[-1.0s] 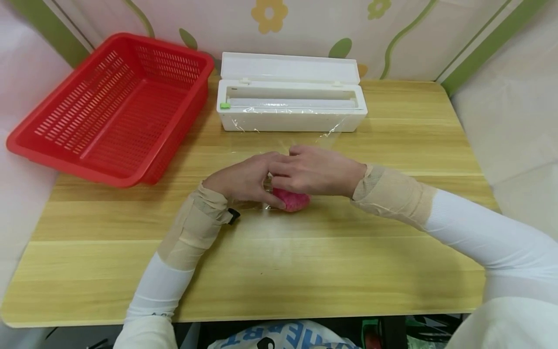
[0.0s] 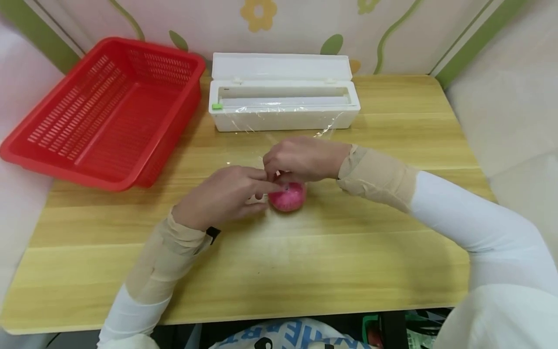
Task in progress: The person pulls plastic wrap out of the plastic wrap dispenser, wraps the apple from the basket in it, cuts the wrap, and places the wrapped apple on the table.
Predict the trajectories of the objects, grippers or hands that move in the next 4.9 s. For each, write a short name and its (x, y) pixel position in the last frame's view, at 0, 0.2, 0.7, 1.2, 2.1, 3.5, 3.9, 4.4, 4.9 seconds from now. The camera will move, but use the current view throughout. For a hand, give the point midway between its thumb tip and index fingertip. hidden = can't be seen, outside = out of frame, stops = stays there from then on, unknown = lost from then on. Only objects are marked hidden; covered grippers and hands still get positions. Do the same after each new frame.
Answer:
clear plastic wrap sheet: (260, 145) (259, 145) (259, 146) (260, 147) (270, 153) (270, 154) (274, 152) (279, 150) (282, 145)
left hand: (273, 201) (273, 201) (273, 196) (273, 196) (252, 190) (220, 194) (234, 189) (263, 188) (279, 185)
right hand: (275, 185) (274, 186) (271, 182) (275, 174) (284, 190) (285, 191) (285, 191) (284, 191) (286, 186)

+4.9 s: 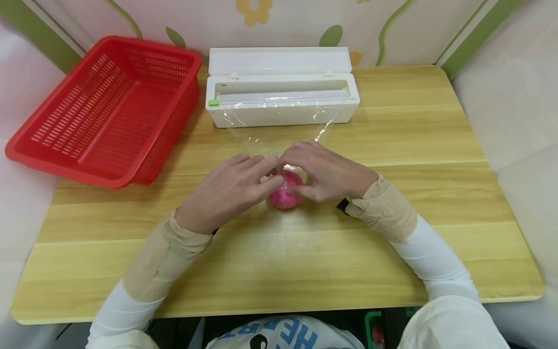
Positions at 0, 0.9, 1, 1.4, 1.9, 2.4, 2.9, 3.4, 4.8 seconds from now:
pink-red apple: (284, 190) (290, 196) (290, 195) (290, 194) (289, 191) (288, 189) (288, 188) (289, 187) (288, 168)
clear plastic wrap sheet: (276, 142) (287, 133) (287, 132) (288, 132) (280, 141) (282, 142) (286, 143) (288, 143) (285, 137)
left hand: (273, 183) (294, 179) (296, 182) (297, 181) (289, 180) (281, 185) (281, 194) (280, 197) (284, 170)
right hand: (281, 183) (280, 161) (280, 162) (278, 166) (288, 178) (294, 187) (299, 193) (301, 193) (293, 172)

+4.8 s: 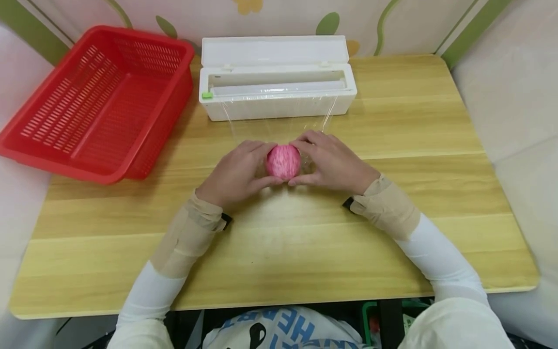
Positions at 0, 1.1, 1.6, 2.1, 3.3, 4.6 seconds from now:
pink-red apple: (283, 163) (280, 152) (281, 150) (281, 146) (279, 137) (279, 130)
clear plastic wrap sheet: (280, 131) (279, 122) (278, 121) (279, 117) (279, 113) (278, 112)
left hand: (280, 165) (279, 150) (274, 145) (269, 137) (268, 132) (264, 137)
right hand: (289, 167) (283, 152) (284, 149) (287, 142) (286, 130) (293, 134)

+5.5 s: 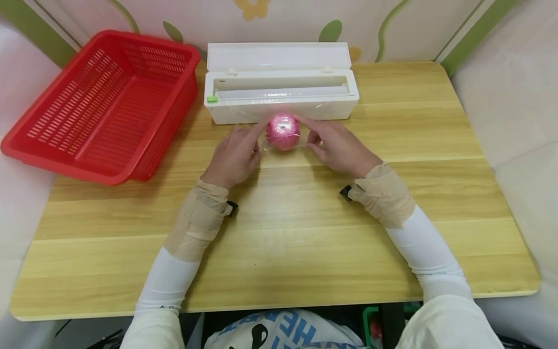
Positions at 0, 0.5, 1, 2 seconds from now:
right hand: (300, 129) (299, 132) (291, 132) (285, 126)

